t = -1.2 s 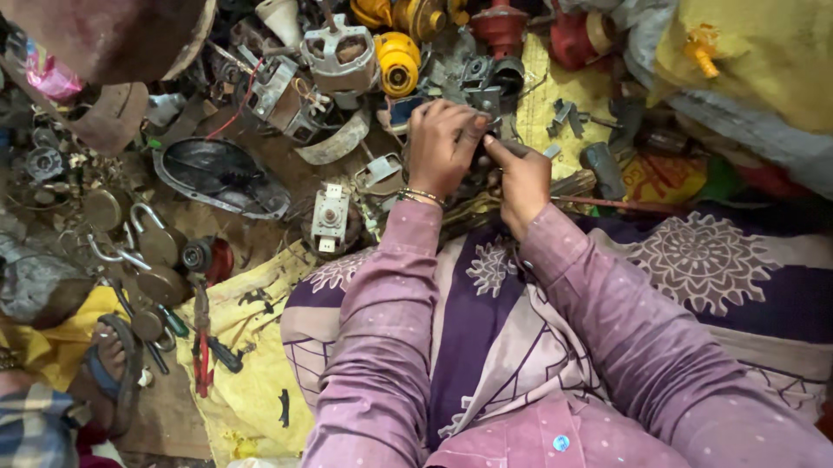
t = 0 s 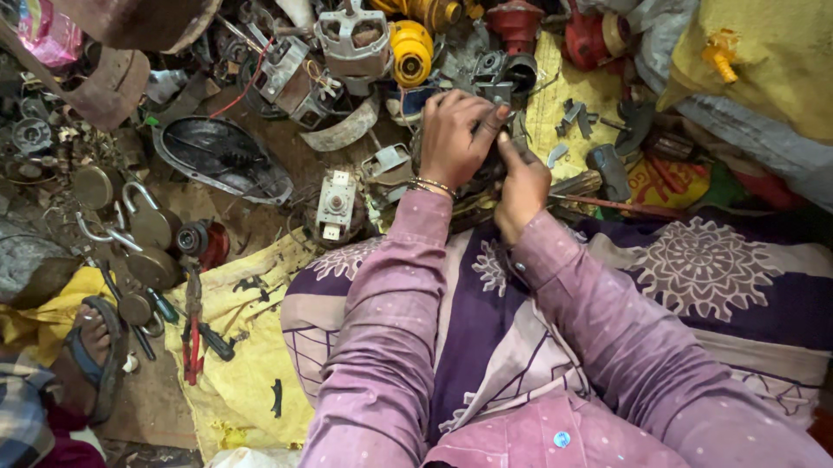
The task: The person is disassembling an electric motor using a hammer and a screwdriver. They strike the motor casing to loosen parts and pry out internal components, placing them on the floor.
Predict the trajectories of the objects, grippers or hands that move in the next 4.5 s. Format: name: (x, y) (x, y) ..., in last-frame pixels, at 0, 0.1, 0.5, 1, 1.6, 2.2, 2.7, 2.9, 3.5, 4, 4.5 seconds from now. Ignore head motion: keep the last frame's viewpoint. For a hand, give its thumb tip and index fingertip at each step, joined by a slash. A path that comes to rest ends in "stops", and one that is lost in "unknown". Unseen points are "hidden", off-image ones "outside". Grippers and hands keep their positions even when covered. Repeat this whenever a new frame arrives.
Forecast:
grey electric motor with round metal casing: (484, 159) (484, 159) (483, 159) (482, 159) (483, 157) (485, 146) (467, 154) (477, 163) (461, 165) (497, 181) (510, 174)
left hand: (506, 111)/(495, 116) (506, 112)/(495, 116) (508, 110)/(495, 116) (507, 110)/(495, 114) (507, 108)/(495, 114) (509, 102)/(498, 106) (491, 121)/(479, 115) (448, 118)/(431, 105) (429, 145)/(409, 154) (526, 209)/(449, 145) (537, 229)/(449, 149)
right hand: (505, 139)/(500, 148) (508, 134)/(501, 148) (501, 134)/(500, 136) (503, 139)/(503, 147) (529, 138)/(523, 149) outside (540, 190)/(549, 182) (562, 165)/(555, 166) (530, 170)/(539, 150) (529, 165)/(528, 145) (577, 187)/(557, 131)

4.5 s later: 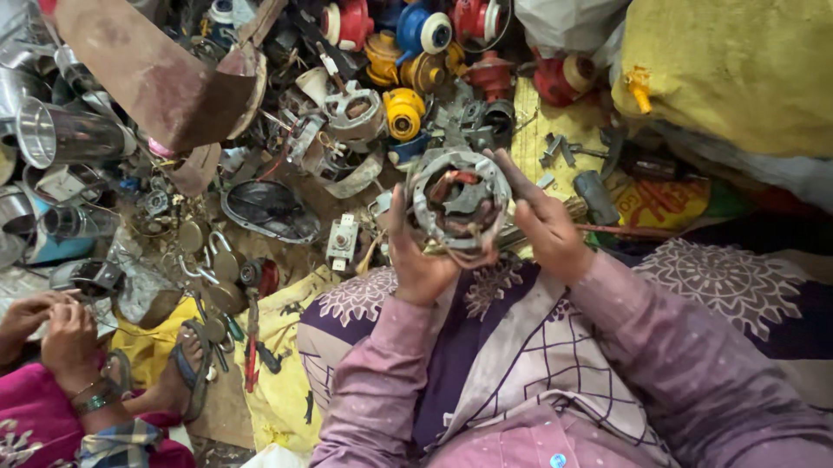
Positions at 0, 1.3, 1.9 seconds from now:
grey electric motor with round metal casing: (459, 200) (465, 219) (438, 206)
left hand: (490, 247)/(401, 183) (481, 254)/(444, 173) (471, 227)/(413, 177)
right hand: (519, 208)/(505, 161) (496, 208)/(493, 200) (479, 264)/(497, 171)

